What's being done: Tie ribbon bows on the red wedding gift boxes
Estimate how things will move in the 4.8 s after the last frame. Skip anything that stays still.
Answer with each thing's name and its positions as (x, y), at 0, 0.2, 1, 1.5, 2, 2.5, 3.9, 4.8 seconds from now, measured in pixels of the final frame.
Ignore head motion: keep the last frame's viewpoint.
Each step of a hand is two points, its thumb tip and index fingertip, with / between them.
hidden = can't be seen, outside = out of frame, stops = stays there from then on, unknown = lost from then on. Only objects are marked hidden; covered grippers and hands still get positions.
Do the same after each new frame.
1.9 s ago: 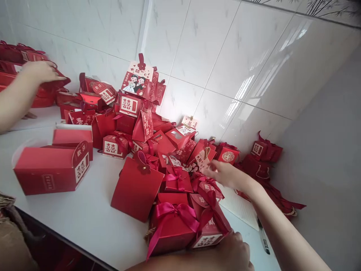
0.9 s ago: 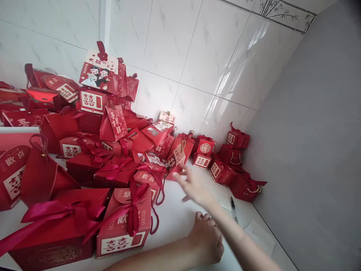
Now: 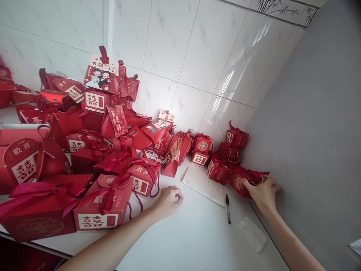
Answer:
small red gift box with gold emblem, ribbon and gold cord: (246, 183) (230, 176) (196, 189) (194, 197) (202, 185) (203, 189) (199, 190) (194, 188)
left hand: (179, 199)/(183, 202) (182, 185)/(183, 190) (188, 181)/(186, 174) (184, 173)/(185, 181) (179, 173)/(180, 173) (187, 180)/(189, 181) (189, 182)/(187, 171) (188, 181)/(188, 169)
right hand: (243, 180)/(262, 176) (232, 179)/(248, 171) (204, 184)/(206, 183) (193, 202)/(199, 177) (195, 195)/(211, 174) (195, 201)/(207, 175) (196, 202)/(205, 174) (155, 241)/(152, 214)

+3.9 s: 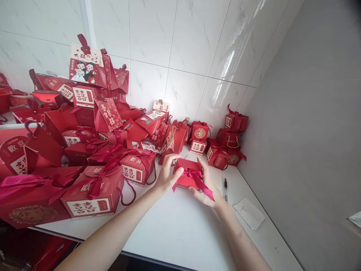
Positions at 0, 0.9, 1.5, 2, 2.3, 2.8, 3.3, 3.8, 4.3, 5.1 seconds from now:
left hand: (182, 168)/(180, 158) (182, 168)/(182, 156) (176, 165)/(177, 158) (177, 165)/(177, 158) (180, 167)/(181, 159) (188, 169)/(182, 162) (188, 176)/(189, 176) stops
right hand: (190, 187)/(199, 160) (147, 223)/(144, 199) (108, 270)/(108, 236) outside/(129, 265) (186, 179)/(185, 176) (185, 185)/(180, 185) (177, 196)/(175, 203) (173, 198)/(171, 205) (169, 204)/(165, 211) (200, 183)/(207, 193)

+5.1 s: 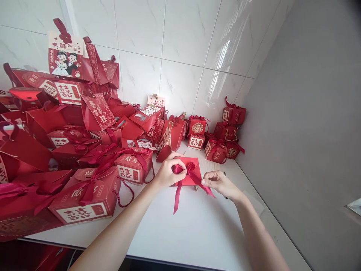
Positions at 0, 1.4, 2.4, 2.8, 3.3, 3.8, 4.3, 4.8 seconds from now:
small red gift box with gold emblem, ribbon and gold cord: (187, 172) (192, 177) (188, 167) stops
left hand: (184, 171)/(185, 172) (192, 178)/(190, 169) (178, 161)/(179, 162) (178, 159)/(177, 161) (177, 160)/(176, 162) stops
right hand: (199, 180)/(207, 189) (197, 171)/(205, 181) (198, 167)/(199, 174) (197, 166)/(199, 175) (198, 165)/(201, 175) stops

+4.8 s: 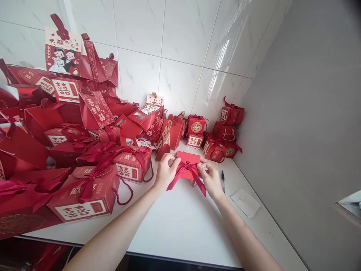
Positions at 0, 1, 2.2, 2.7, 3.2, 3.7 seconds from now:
small red gift box with gold emblem, ribbon and gold cord: (187, 166) (185, 166) (185, 166) (185, 166) (187, 166) (197, 160)
right hand: (198, 163)/(201, 172) (190, 178)/(199, 156) (188, 178)/(198, 155) (188, 178)/(198, 155) (191, 178)/(199, 155) (196, 171)/(211, 153)

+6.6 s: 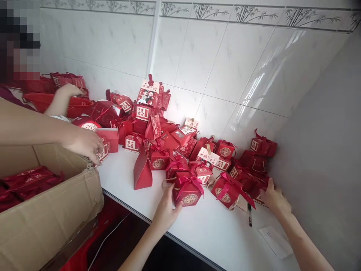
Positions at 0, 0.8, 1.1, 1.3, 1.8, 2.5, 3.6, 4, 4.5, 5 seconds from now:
large red gift box with gold emblem and magenta bow: (187, 190) (190, 190) (249, 179) (291, 171) (273, 179) stops
large red gift box with double-happiness label and ribbon: (261, 188) (265, 194) (265, 194) (265, 194) (265, 194) (265, 194) (265, 194) (265, 194) (265, 194) hidden
small red gift box with double-happiness label and ribbon: (201, 172) (201, 172) (201, 172) (201, 172) (201, 172) (200, 173) (279, 154) (277, 158) stops
small red gift box with gold emblem and magenta bow: (177, 166) (177, 166) (177, 166) (177, 166) (177, 166) (177, 166) (177, 166) (177, 166) (192, 174) (274, 202)
left hand: (179, 201)/(176, 183) (180, 203)/(178, 185) (179, 203)/(180, 192) (180, 205)/(183, 199) (179, 204)/(182, 202) (178, 202)/(181, 203) stops
right hand: (256, 186)/(262, 182) (184, 195)/(200, 180) unknown

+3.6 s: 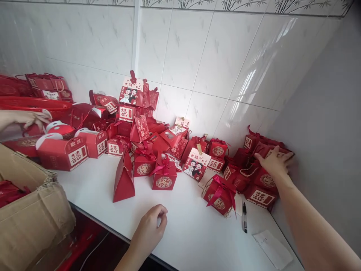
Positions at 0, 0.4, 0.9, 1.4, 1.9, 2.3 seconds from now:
small red gift box with gold emblem and magenta bow: (164, 175) (164, 175) (176, 183) (271, 207) (266, 207) (268, 210)
white folded tissue: (273, 249) (273, 249) (273, 249) (273, 249) (273, 249) (278, 263)
right hand: (254, 150)/(274, 145) (167, 174)/(177, 163) (178, 195)/(189, 178) (281, 216)/(284, 202) (281, 218)/(284, 205) outside/(270, 263)

